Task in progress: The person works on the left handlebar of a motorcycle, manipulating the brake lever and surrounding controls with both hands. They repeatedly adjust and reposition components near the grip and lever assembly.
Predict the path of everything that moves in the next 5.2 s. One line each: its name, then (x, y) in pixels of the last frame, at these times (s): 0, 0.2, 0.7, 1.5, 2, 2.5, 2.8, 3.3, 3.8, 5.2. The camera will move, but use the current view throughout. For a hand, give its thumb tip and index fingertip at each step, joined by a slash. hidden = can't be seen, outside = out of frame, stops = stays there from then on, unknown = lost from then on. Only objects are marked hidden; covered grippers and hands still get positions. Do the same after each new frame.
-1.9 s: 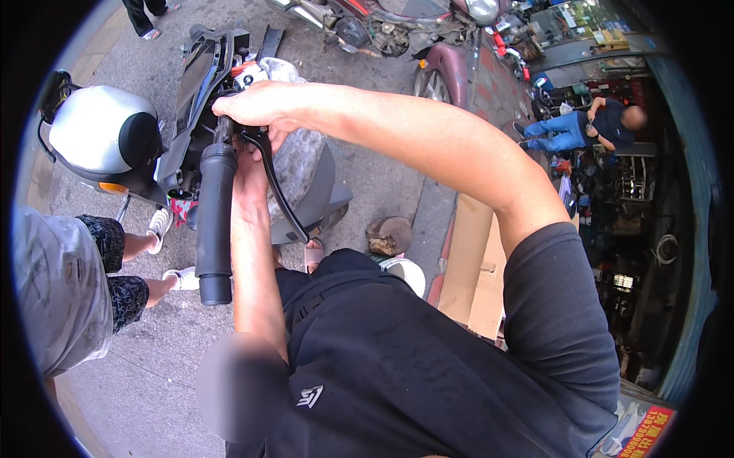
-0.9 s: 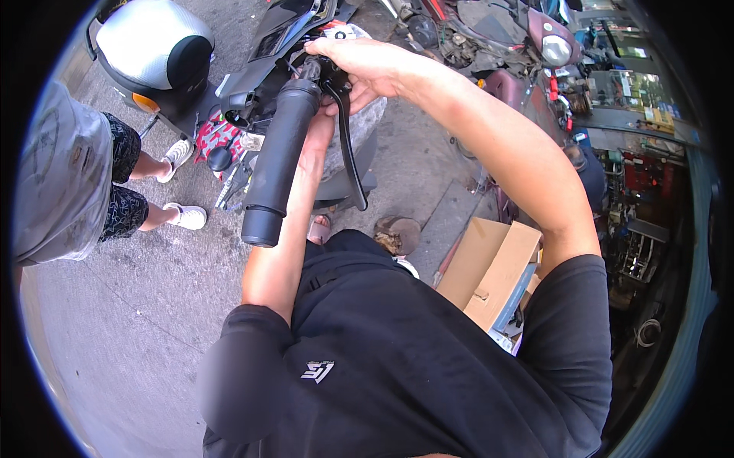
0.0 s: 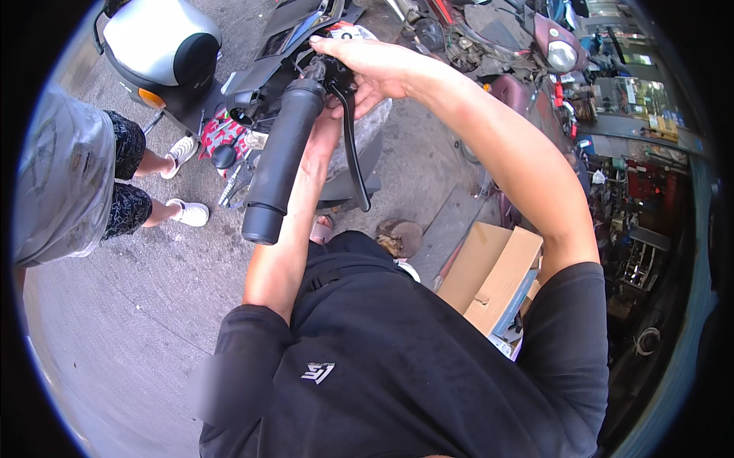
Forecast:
silver L-shaped hex key: hidden hidden hidden hidden hidden hidden hidden (262, 151) (259, 143) (320, 185)
left hand: (296, 81)/(317, 73) (292, 76)/(316, 67) (293, 78)/(314, 68) (299, 79)/(321, 69) (298, 79)/(320, 67) (305, 112)/(308, 99) (281, 242)/(282, 242) (181, 267)/(187, 273) (175, 318)/(180, 324) (291, 117)/(299, 104)
right hand: (308, 42)/(318, 87) (308, 42)/(315, 85) (313, 37)/(313, 82) (319, 36)/(312, 75) (319, 30)/(312, 77) (372, 48)/(344, 86) (399, 200)/(390, 211) (310, 244)/(316, 251) (248, 162)/(251, 163) (310, 197)/(310, 199)

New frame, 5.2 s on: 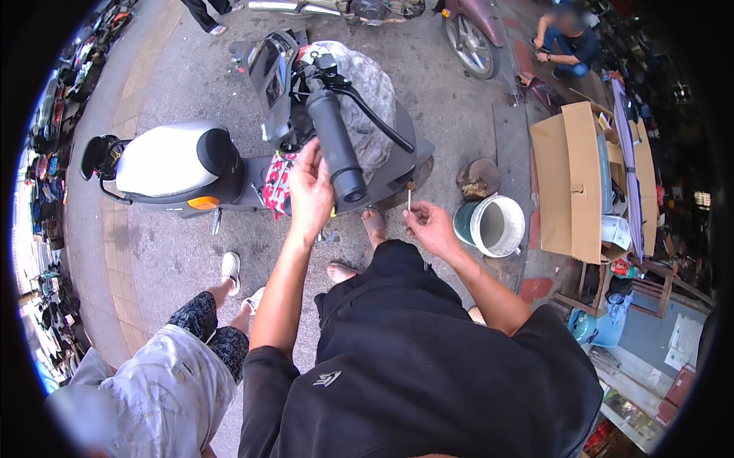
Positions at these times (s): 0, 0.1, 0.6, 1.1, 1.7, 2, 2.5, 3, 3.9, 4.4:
silver L-shaped hex key: (409, 199) (407, 182) (466, 100) (249, 160) (244, 193) (243, 211) (227, 222) hidden hidden hidden
left hand: (333, 158)/(328, 138) (327, 137)/(323, 122) (289, 137)/(316, 119) (247, 241)/(281, 218) (239, 248)/(280, 228) (239, 244)/(264, 231) (232, 249)/(252, 239) (231, 261)/(264, 229) (232, 250)/(264, 227) (230, 257)/(261, 230)
right hand: (404, 212)/(404, 211) (401, 193)/(400, 193) (455, 112)/(451, 104) (217, 212)/(227, 197) (235, 231)/(235, 212) (241, 245)/(241, 223) (242, 243)/(243, 225) (245, 254)/(246, 231) (246, 249)/(246, 223) (245, 255)/(244, 229)

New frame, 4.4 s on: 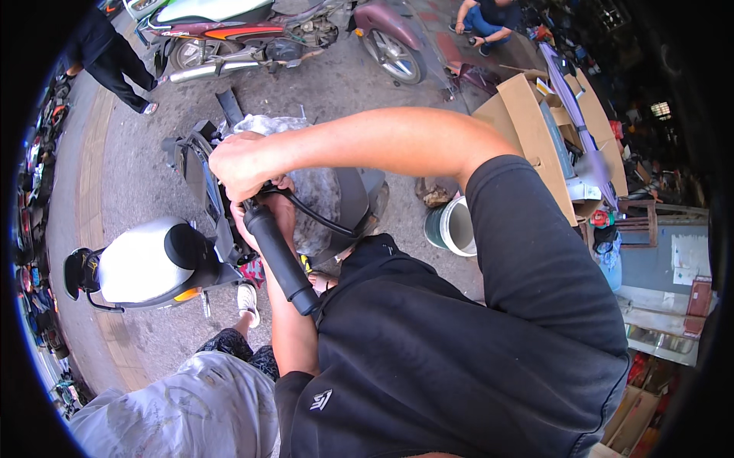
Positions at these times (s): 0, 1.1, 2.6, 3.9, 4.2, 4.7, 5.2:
silver L-shaped hex key: hidden hidden (230, 171) (230, 169) (231, 169) (275, 150) (246, 171)
left hand: (233, 194)/(256, 170) (230, 197)/(248, 175) (237, 189)/(257, 166) (237, 185)/(253, 165) (238, 184)/(254, 165) (233, 197)/(264, 164) (248, 216)/(256, 195)
right hand: (244, 194)/(242, 180) (244, 197)/(240, 182) (247, 184)/(246, 170) (241, 181)/(241, 166) (243, 178)/(242, 166) (249, 116)/(258, 124) (234, 161)/(236, 158)

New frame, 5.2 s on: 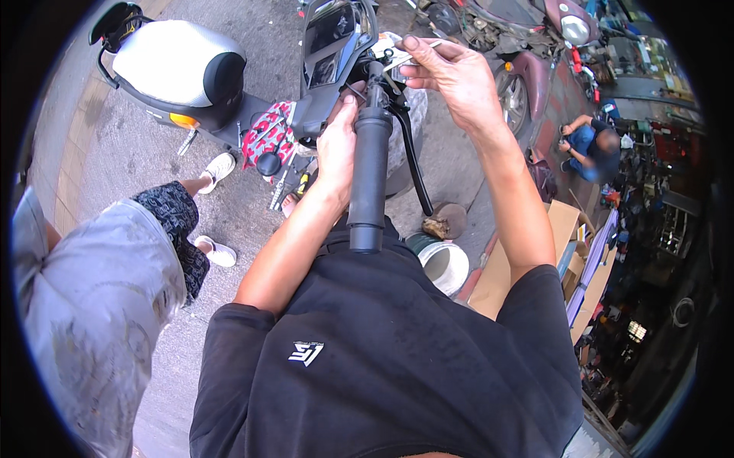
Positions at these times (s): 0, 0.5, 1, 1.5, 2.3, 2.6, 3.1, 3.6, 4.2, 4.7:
silver L-shaped hex key: (404, 61) (358, 60) (360, 53) (358, 58) (344, 87) (340, 88) (335, 90) (333, 83) (345, 71) (409, 53)
left hand: (347, 94)/(367, 87) (344, 81)/(361, 79) (349, 70)/(368, 76) (344, 71)/(361, 78) (342, 83)/(362, 76) (341, 85)/(362, 77) (329, 97)/(344, 85) (331, 94)/(340, 85) (338, 96)/(351, 97) (341, 88)/(368, 94)
right hand: (412, 43)/(402, 44) (357, 47)/(368, 50) (351, 44)/(361, 47) (351, 47)/(362, 52) (348, 93)/(349, 80) (348, 99)/(346, 90) (343, 86)/(348, 75) (350, 68)/(350, 63) (355, 57)/(368, 56) (440, 21)/(429, 29)

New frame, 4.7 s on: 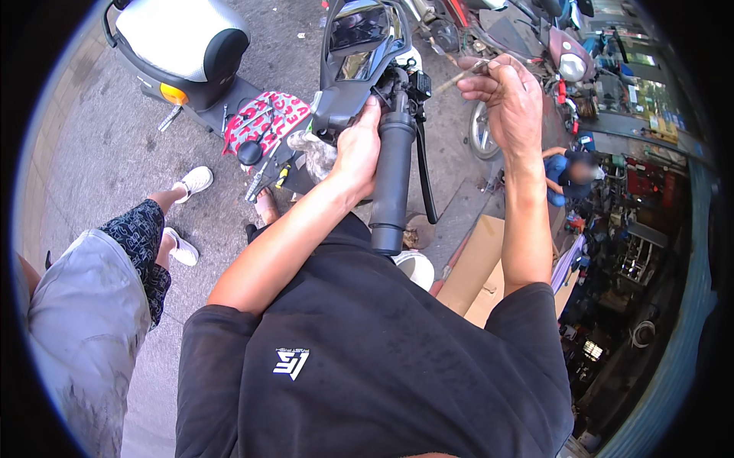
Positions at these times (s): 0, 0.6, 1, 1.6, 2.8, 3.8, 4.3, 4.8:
silver L-shaped hex key: (453, 80) (428, 44) (391, 66) (376, 74) (381, 76) (361, 119) (360, 114) (357, 110)
left hand: (372, 95)/(394, 107) (381, 81)/(409, 94) (368, 85)/(384, 89) (368, 89)/(380, 89) (367, 76)/(394, 94) (363, 93)/(388, 84) (360, 99)/(385, 89) (376, 113)/(391, 101)
right hand: (493, 59)/(479, 63) (427, 47)/(424, 37) (399, 60)/(394, 54) (385, 72)/(384, 66) (395, 69)/(397, 59) (369, 113)/(369, 101) (367, 108)/(381, 83) (366, 103)/(385, 84)

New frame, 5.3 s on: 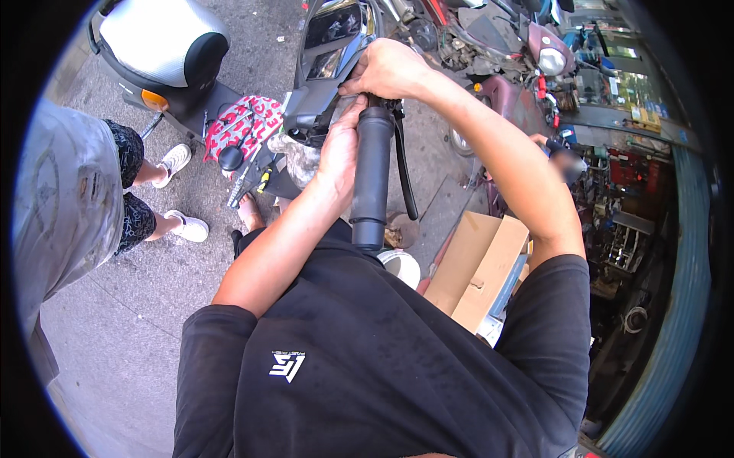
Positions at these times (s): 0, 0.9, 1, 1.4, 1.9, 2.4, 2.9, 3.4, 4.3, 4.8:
silver L-shaped hex key: (339, 98) (353, 85) (356, 83) (406, 70) (448, 69) (425, 76) (367, 61) (367, 62) (365, 54) (374, 45)
left hand: (358, 97)/(373, 96) (355, 90)/(381, 90) (356, 88)/(380, 85) (368, 69)/(393, 84) (371, 69)/(394, 81) (374, 74)/(395, 85) (365, 68)/(391, 83) (365, 74)/(386, 82) stops
right hand: (347, 94)/(363, 79) (357, 76)/(368, 71) (361, 73)/(372, 69) (428, 63)/(420, 57) (452, 76)/(445, 61) (411, 50)/(402, 43) (372, 60)/(369, 52) (367, 63)/(358, 57) (369, 60)/(356, 58) (377, 49)/(378, 42)

